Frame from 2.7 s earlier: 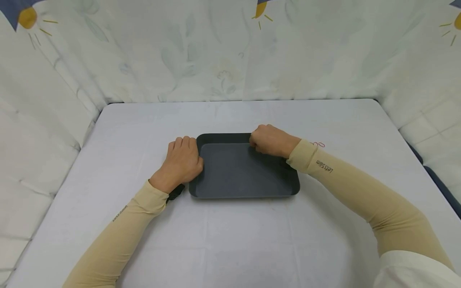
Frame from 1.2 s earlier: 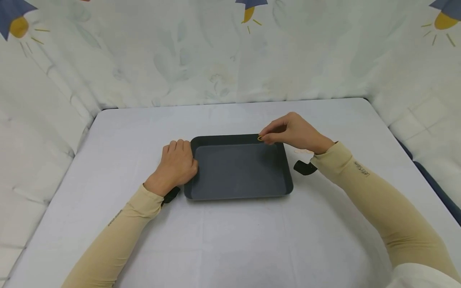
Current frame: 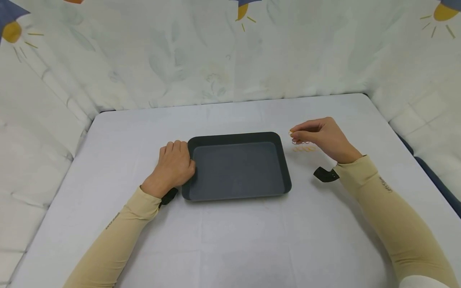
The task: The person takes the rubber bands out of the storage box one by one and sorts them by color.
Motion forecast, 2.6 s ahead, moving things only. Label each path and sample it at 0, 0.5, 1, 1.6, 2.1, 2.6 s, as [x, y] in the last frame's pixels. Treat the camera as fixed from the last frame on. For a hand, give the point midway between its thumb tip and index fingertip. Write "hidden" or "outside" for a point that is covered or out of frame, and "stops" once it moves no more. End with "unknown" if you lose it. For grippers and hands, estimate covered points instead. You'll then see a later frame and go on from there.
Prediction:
yellow rubber band: [291, 134] [305, 131] [314, 133] [315, 143] [318, 147] [319, 148]
right hand: [288, 133] [302, 130] [311, 131] [312, 142] [314, 145] [317, 144]

